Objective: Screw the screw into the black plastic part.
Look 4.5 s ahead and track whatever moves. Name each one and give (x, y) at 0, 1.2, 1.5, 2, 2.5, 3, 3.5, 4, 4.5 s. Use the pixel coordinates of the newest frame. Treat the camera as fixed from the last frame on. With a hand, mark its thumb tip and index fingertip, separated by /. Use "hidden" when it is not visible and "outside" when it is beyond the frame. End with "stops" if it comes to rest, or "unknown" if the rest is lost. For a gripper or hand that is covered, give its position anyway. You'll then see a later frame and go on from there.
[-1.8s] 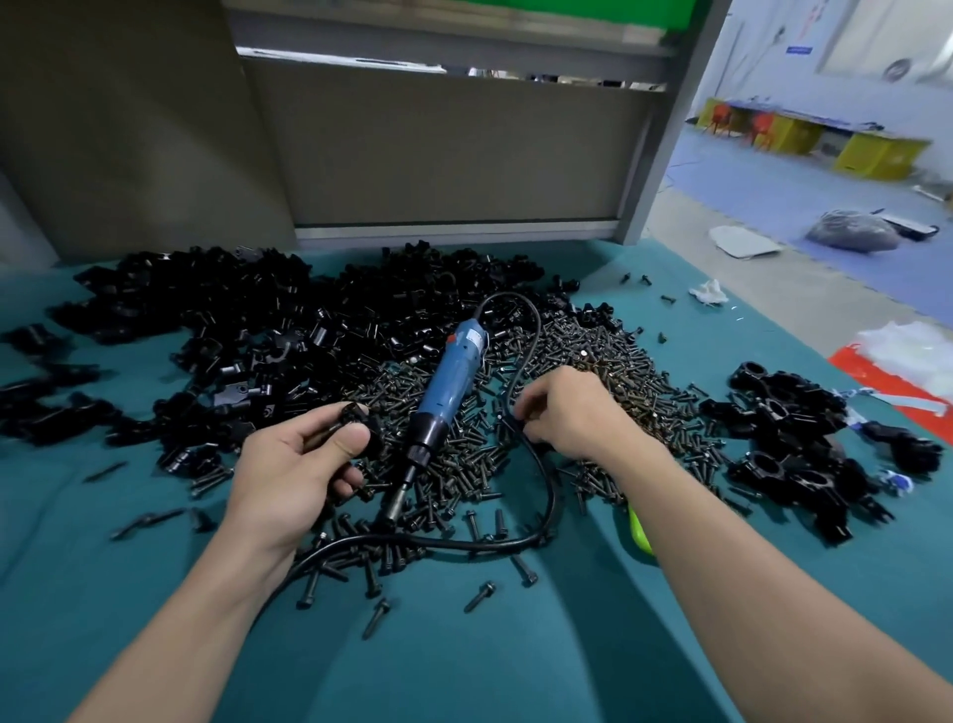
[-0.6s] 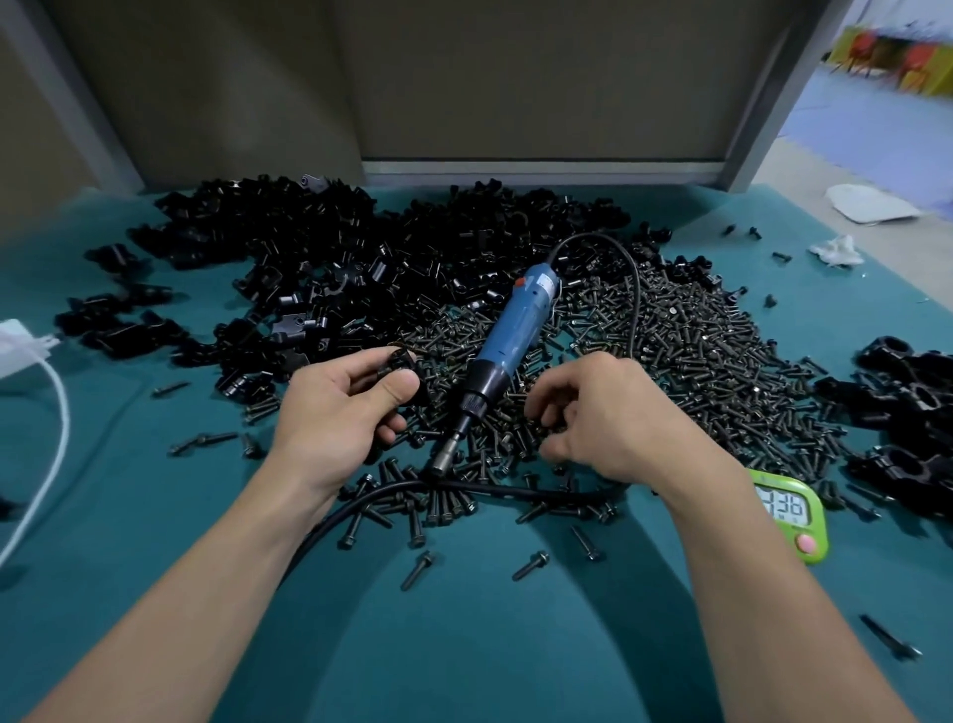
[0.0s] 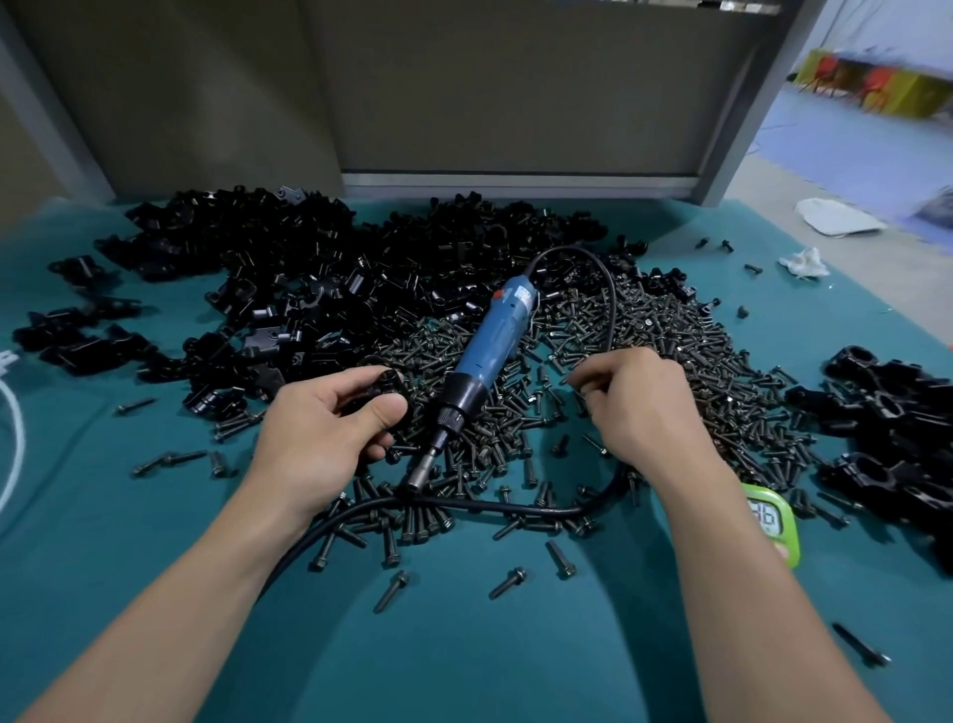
black plastic clamp: (387, 397) (330, 350) (342, 358) (350, 361) (350, 369) (335, 363) (336, 360) (331, 359) (342, 365)
metal screw: (578, 391) (361, 338) (366, 353) (374, 358) (374, 369) (363, 363) stops
left hand: (397, 398)/(382, 354) (354, 354)/(340, 315) (365, 364)/(351, 326) (373, 367)/(357, 312) (375, 379)/(375, 341) (359, 375)/(352, 327) (356, 371)/(338, 321) (357, 367)/(347, 324) (360, 375)/(343, 328)
right hand: (607, 390)/(567, 383) (364, 350)/(367, 331) (375, 361)/(370, 344) (376, 363)/(378, 350) (374, 373)/(374, 360) (356, 341)/(374, 375) (369, 352)/(386, 385) (362, 330)/(386, 378) (366, 325)/(388, 380)

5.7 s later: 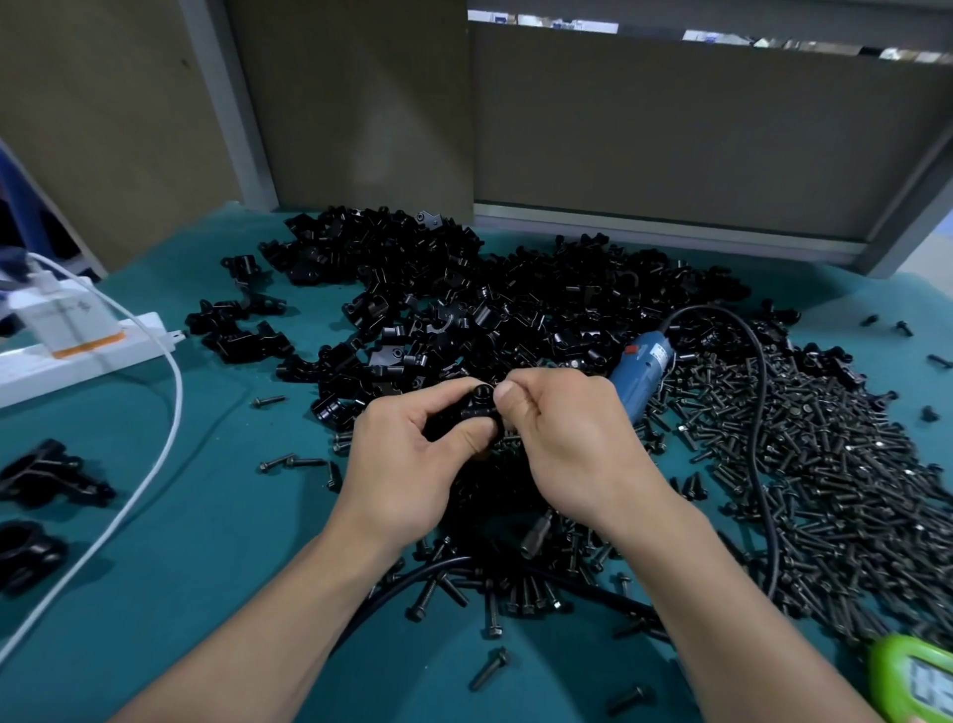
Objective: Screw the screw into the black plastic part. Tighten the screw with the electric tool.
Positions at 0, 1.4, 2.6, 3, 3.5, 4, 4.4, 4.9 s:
black plastic clamp: (469, 408) (477, 405) (476, 419) (485, 434) (482, 441) (488, 446) (490, 453) (493, 429)
metal screw: (497, 410) hidden (496, 416) (496, 424) (488, 429) (496, 432) hidden hidden
blue electric screwdriver: (634, 385) (666, 332) (703, 323) (713, 308) (716, 288) (724, 277) (717, 276) (736, 298)
left hand: (489, 421)/(488, 371) (494, 422)/(493, 384) (508, 442)/(499, 416) (538, 470)/(518, 446) (525, 478)/(509, 463) (544, 484)/(517, 468) (534, 482)/(528, 449) (540, 460)/(525, 421)
right hand: (498, 380)/(520, 434) (633, 341)/(634, 299) (644, 288)/(671, 291) (642, 284)/(677, 274) (635, 271)/(669, 257) (655, 264)/(683, 226) (636, 270)/(669, 235) (670, 270)/(701, 244)

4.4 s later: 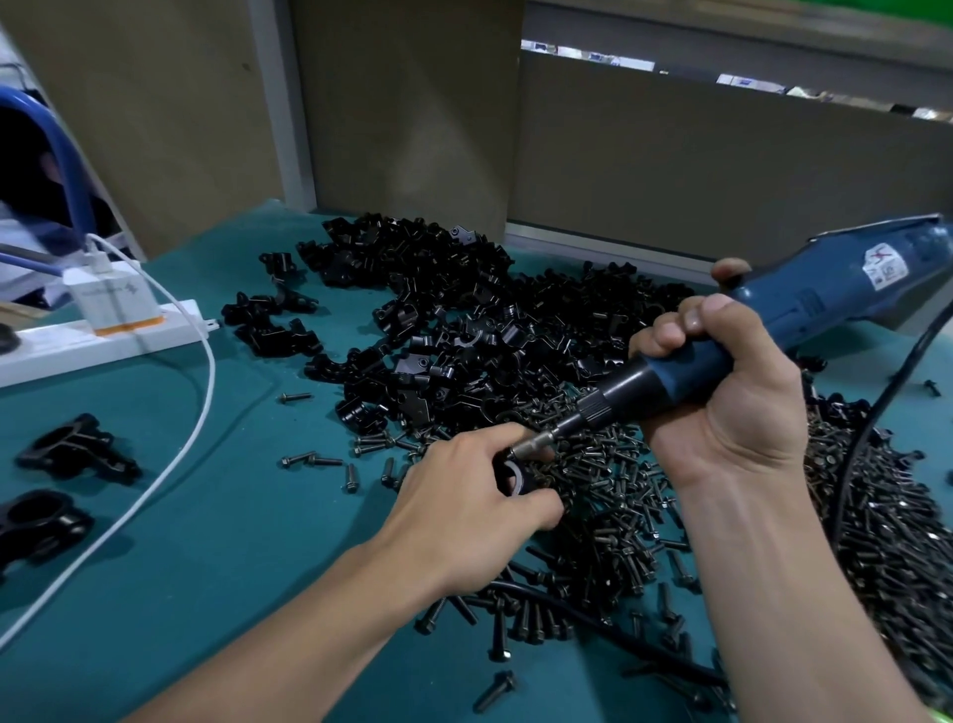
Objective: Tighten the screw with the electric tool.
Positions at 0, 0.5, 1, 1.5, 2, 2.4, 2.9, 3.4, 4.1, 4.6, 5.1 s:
black plastic clamp: (512, 473) (517, 449) (521, 445) (536, 455) (510, 441) (490, 448) (489, 450) (481, 451) (474, 436) (470, 421) (488, 449)
blue electric screwdriver: (759, 321) (775, 344) (775, 344) (772, 351) (764, 350) (732, 355) (714, 356) (713, 354) (689, 383) (668, 399) (690, 385)
left hand: (555, 506)/(550, 472) (562, 485)/(549, 444) (549, 474)/(557, 426) (561, 504)/(571, 441) (555, 465)/(546, 451) (517, 490)/(525, 462) (521, 481)/(515, 475) (512, 478)/(508, 473) (490, 456)/(485, 457) (471, 457)/(473, 423) (511, 481)/(517, 453)
right hand: (676, 306)/(713, 276) (709, 310)/(742, 287) (710, 307)/(744, 290) (728, 308)/(758, 302) (714, 309)/(743, 303) (676, 318)/(706, 310) (656, 323)/(688, 316) (646, 320)/(684, 312) (641, 336)/(663, 349) (624, 347)/(644, 361) (646, 340)/(668, 351)

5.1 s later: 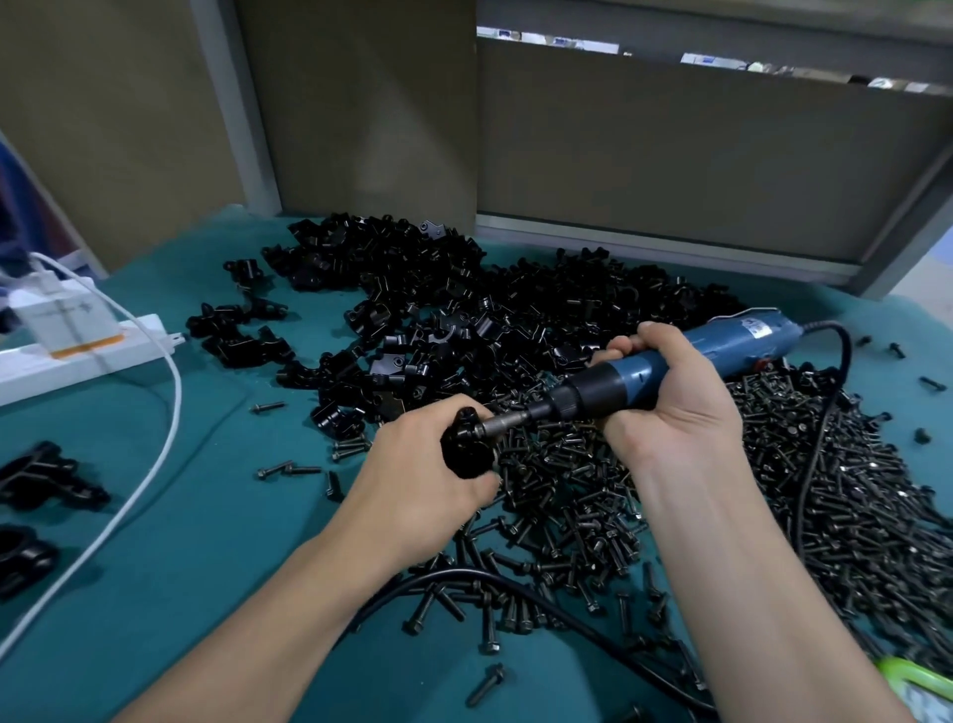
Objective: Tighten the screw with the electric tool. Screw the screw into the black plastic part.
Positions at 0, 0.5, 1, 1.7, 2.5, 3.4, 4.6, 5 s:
black plastic clamp: (466, 444) (471, 456) (481, 458) (472, 394) outside hidden hidden hidden
blue electric screwdriver: (663, 365) (678, 337) (691, 322) (596, 400) (616, 398) stops
black plastic clamp body: hidden hidden hidden hidden hidden (379, 390) (461, 372) (475, 369)
left hand: (493, 474)/(495, 446) (489, 489)/(476, 467) (508, 511)/(481, 491) (492, 403)/(516, 386) outside (376, 415)/(388, 363) (487, 400)/(491, 387) (485, 397)/(488, 324)
right hand: (617, 323)/(638, 333) (621, 302)/(653, 297) (634, 295)/(657, 265) (581, 386)/(622, 395) outside (454, 394)/(446, 336) (497, 356)/(465, 385) (490, 384)/(503, 371)

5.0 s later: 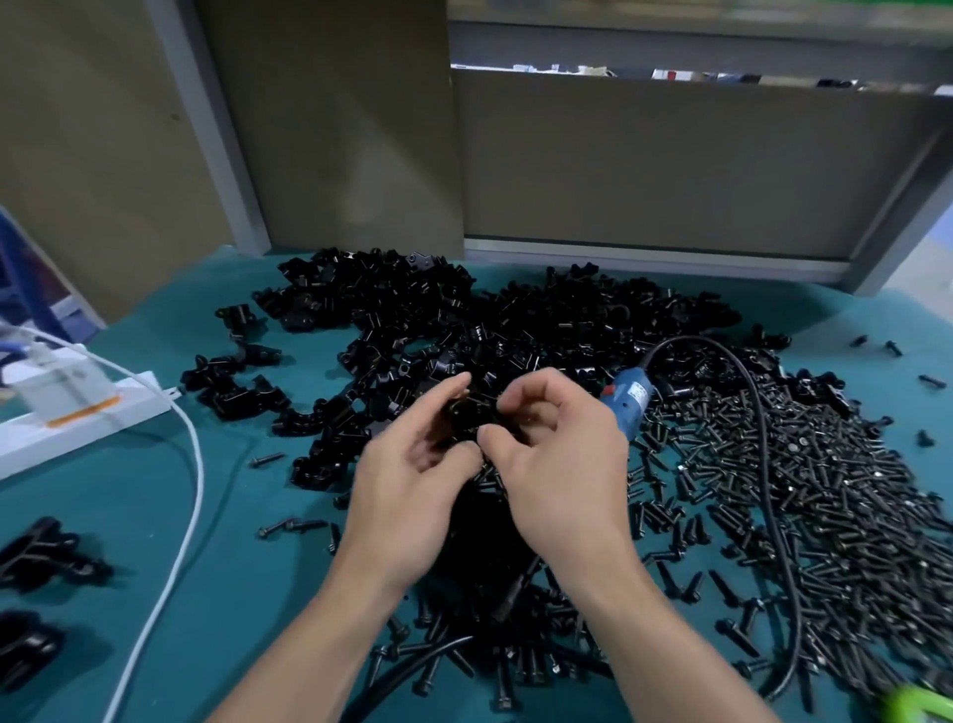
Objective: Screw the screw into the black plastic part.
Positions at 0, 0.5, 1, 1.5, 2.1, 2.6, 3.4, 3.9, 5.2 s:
black plastic clamp body: (468, 416) (458, 416) (461, 425) (436, 432) (424, 431) (446, 446) (400, 446) (440, 471) (438, 468)
black plastic clamp half: hidden hidden hidden hidden (569, 375) hidden hidden (474, 429) (458, 442)
left hand: (479, 444)/(477, 371) (451, 442)/(436, 405) (472, 429)/(497, 419) (424, 418)/(457, 414) (418, 415)/(445, 423) (446, 432)/(470, 435) (401, 421)/(411, 439) (438, 422)/(485, 447) (419, 424)/(464, 434)
right hand: (485, 428)/(496, 417) (460, 452)/(467, 416) (465, 438)/(459, 410) (561, 377)/(551, 356) (567, 371)/(559, 350) (491, 435)/(482, 402) (487, 476)/(475, 483) (475, 444)/(458, 409) (461, 474)/(454, 422)

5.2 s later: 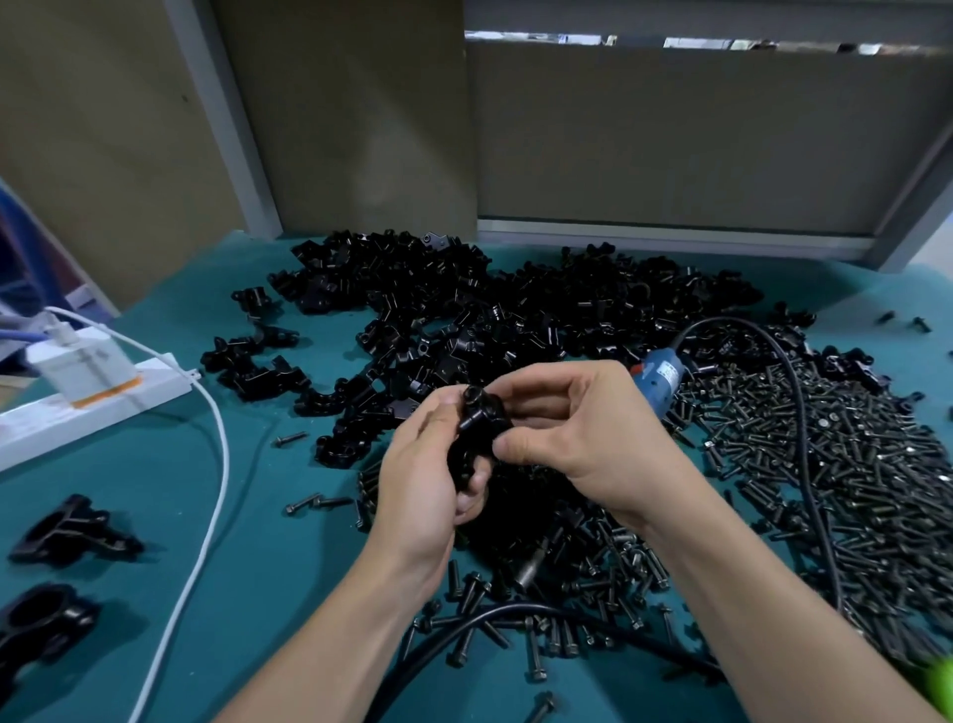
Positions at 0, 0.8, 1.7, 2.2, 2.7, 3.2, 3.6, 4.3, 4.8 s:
black plastic clamp body: (466, 443) (438, 384) (448, 391) (459, 403) (472, 414) (475, 418) (472, 414) (479, 416) (483, 418)
black plastic clamp half: (487, 416) (446, 373) (456, 381) (467, 394) (484, 403) (490, 409) (488, 403) (495, 405) (500, 408)
metal screw: hidden hidden hidden (521, 451) (504, 400) (503, 409) (505, 410) (509, 410) hidden
left hand: (446, 398)/(493, 408) (455, 384)/(432, 365) (465, 396)/(447, 371) (486, 406)/(460, 376) (506, 427)/(487, 375) (516, 433)/(492, 374) (497, 419)/(496, 384) (502, 423)/(499, 388) (506, 428)/(502, 390)
right hand: (490, 448)/(483, 395) (558, 467)/(523, 461) (514, 510)/(526, 500) (512, 462)/(531, 453) (520, 408)/(515, 398) (504, 399)/(513, 430) (502, 386)/(521, 441) (516, 393)/(532, 444) (525, 399)/(541, 447)

